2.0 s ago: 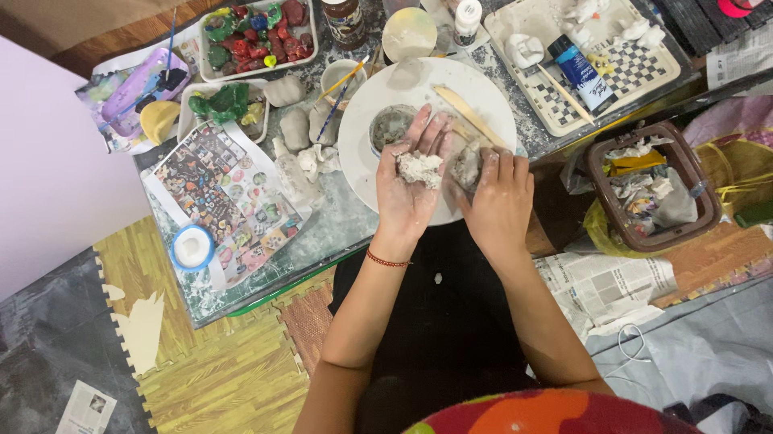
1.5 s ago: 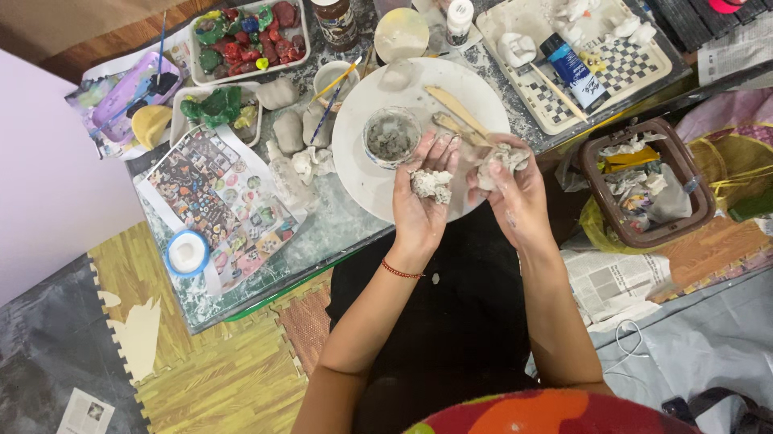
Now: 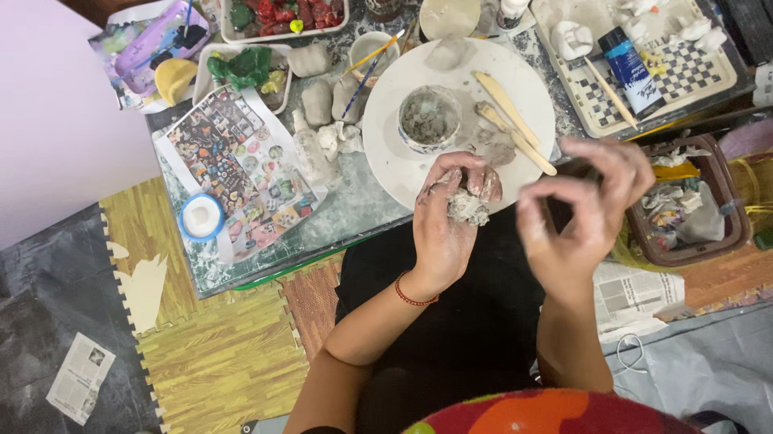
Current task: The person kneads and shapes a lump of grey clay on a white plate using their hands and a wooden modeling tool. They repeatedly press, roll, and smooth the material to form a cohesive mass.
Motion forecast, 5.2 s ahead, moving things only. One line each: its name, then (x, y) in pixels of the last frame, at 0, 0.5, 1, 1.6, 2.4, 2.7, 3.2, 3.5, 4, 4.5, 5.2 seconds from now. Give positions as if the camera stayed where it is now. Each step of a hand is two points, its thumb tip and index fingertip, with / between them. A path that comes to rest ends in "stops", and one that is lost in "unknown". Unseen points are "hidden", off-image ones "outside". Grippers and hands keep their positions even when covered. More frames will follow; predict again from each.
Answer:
lump of grey clay: (467, 207) (469, 208) (470, 209) (468, 208) (471, 206) (470, 205) (480, 206) stops
left hand: (453, 176)/(477, 167) (468, 188)/(490, 180) (467, 189)/(490, 181) (465, 184)/(487, 176) (466, 181)/(488, 171) (468, 185)/(487, 175) (473, 186)/(496, 171) (476, 186)/(500, 172) (478, 192)/(503, 172) (474, 184)/(505, 164) (477, 192)/(500, 172)
right hand: (519, 191)/(532, 195) (484, 220)/(496, 216) (483, 222)/(495, 218) (474, 222)/(490, 215) (483, 217)/(494, 209) (479, 216)/(495, 212) (490, 204)/(510, 200) (485, 213)/(503, 207) (498, 207)/(514, 202) (514, 213)/(521, 198) (490, 215)/(504, 203)

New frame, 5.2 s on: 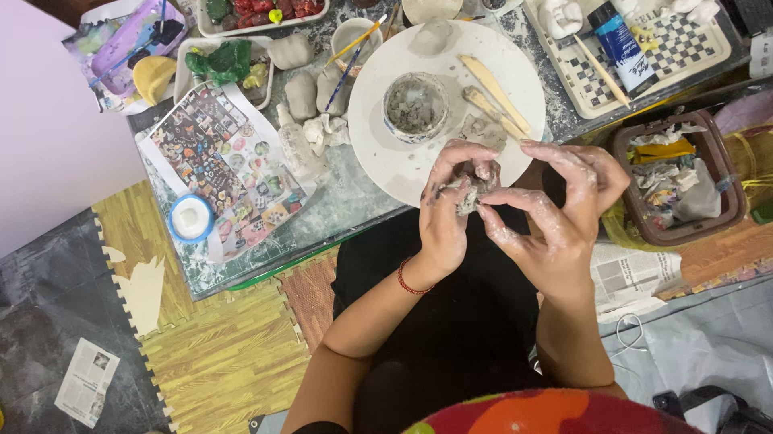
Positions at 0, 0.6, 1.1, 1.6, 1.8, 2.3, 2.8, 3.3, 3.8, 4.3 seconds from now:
left hand: (464, 184)/(488, 162) (464, 179)/(485, 147) (461, 180)/(485, 154) (463, 189)/(483, 165) (462, 180)/(484, 156) (459, 176)/(484, 154) (456, 175)/(479, 151) (455, 172)/(478, 151) (446, 176)/(472, 151) (444, 178)/(472, 151)
right hand: (479, 208)/(493, 195) (478, 207)/(493, 206) (478, 209)/(492, 203) (480, 217)/(492, 210) (485, 222)/(499, 212) (507, 231)/(504, 220) (521, 228)/(510, 220) (519, 229)/(509, 220) (475, 216)/(490, 209) (461, 233)/(462, 218)

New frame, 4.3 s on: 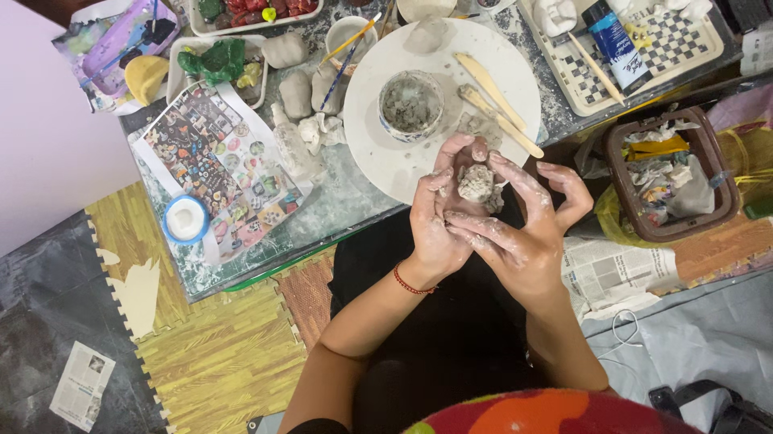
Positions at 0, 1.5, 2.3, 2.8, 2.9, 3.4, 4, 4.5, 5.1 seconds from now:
lump of grey clay: (475, 183) (503, 128) (414, 204) (443, 191) (443, 189) (444, 185) (447, 173) (445, 177) (392, 163)
left hand: (442, 174)/(470, 146) (477, 112)/(496, 85) (416, 154)/(411, 187) (422, 155)/(454, 159) (422, 157)/(454, 160) (431, 141)/(436, 169) (425, 129)/(434, 162) (423, 137)/(460, 130) (359, 134)/(384, 89)
right hand: (459, 229)/(460, 214) (611, 120)/(607, 118) (452, 273)/(449, 259) (447, 262)/(450, 253) (444, 258)/(449, 251) (502, 215)/(497, 203) (483, 190)/(496, 177) (453, 189)/(473, 169) (463, 164)/(488, 117)

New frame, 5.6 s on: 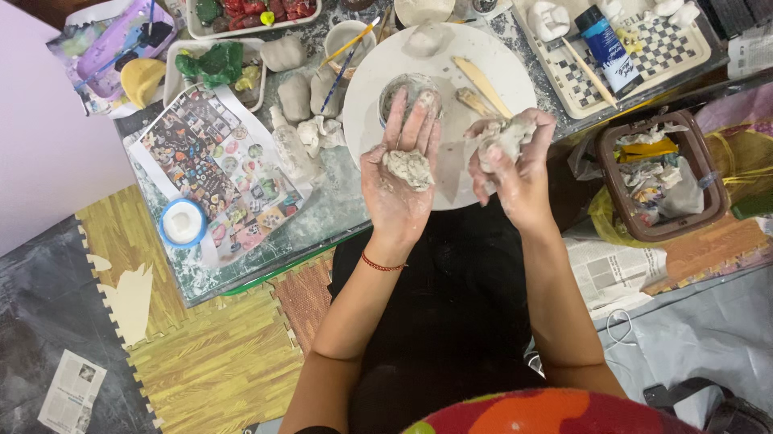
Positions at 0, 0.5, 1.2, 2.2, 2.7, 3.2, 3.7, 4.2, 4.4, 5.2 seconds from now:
lump of grey clay: (408, 168) (438, 175) (440, 180) (460, 199) (464, 201) (488, 178) (491, 182) (489, 176) (486, 175) (487, 182)
second lump of grey clay: (504, 141) (503, 155) (471, 152) hidden hidden hidden hidden hidden hidden hidden
left hand: (381, 142)/(403, 92) (414, 146)/(441, 100) (413, 150)/(450, 113) (437, 170)/(474, 190) (399, 189)/(384, 123) (464, 192)/(448, 127) (449, 153)/(500, 140) (449, 165)/(480, 151) (456, 169)/(460, 137) (476, 186)/(469, 154)
right hand: (492, 146)/(514, 123) (495, 139)/(493, 137) (473, 213)/(450, 144) (543, 162)/(499, 137) (535, 175)/(455, 180) (551, 104)/(510, 152) (572, 132)/(513, 149) (552, 148)/(497, 115) (521, 212)/(487, 133) (508, 185)/(502, 140)

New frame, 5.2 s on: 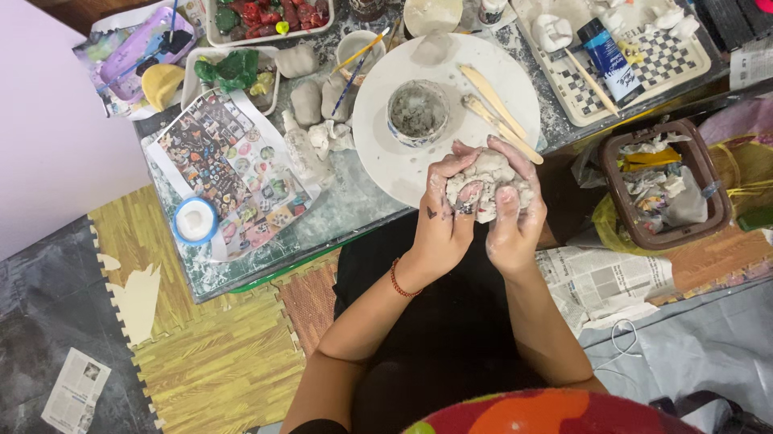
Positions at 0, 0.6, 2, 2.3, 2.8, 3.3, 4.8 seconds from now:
lump of grey clay: (487, 184) (474, 184) (451, 184) stops
left hand: (476, 188)/(470, 158) (442, 156)/(491, 141) (441, 187)/(449, 151) (441, 187)/(449, 152) (443, 185)/(450, 151) (443, 186)/(450, 152) (446, 191)/(451, 156)
right hand: (506, 186)/(501, 145) (498, 176)/(506, 113) (476, 204)/(488, 199) stops

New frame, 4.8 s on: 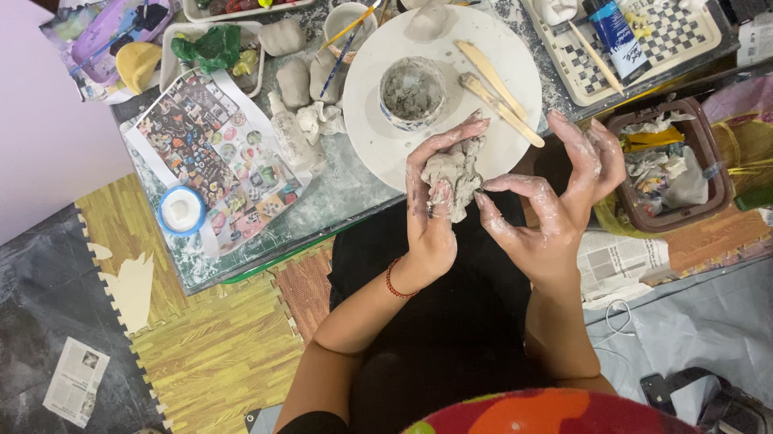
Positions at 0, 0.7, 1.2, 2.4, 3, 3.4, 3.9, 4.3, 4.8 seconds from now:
lump of grey clay: (454, 177) (450, 174) (458, 187) (489, 163) (481, 136) stops
small piece of grey clay: hidden hidden hidden (516, 195) (521, 195) (520, 208) (516, 209) (514, 203) (513, 211)
left hand: (446, 182)/(451, 143) (406, 157)/(444, 128) (418, 183)/(456, 147) (492, 160)/(496, 136) (490, 150)/(482, 99) (509, 218)/(509, 190) (505, 217)/(506, 189) (503, 213)/(501, 195) (498, 215)/(501, 197)
right hand: (475, 189)/(493, 184) (494, 192)/(501, 183) (478, 209)/(498, 192) (511, 205)/(539, 182) (517, 204)/(543, 193) (520, 219)/(537, 200) (533, 213)/(543, 208) (520, 206)/(530, 199) (523, 208)/(530, 201)

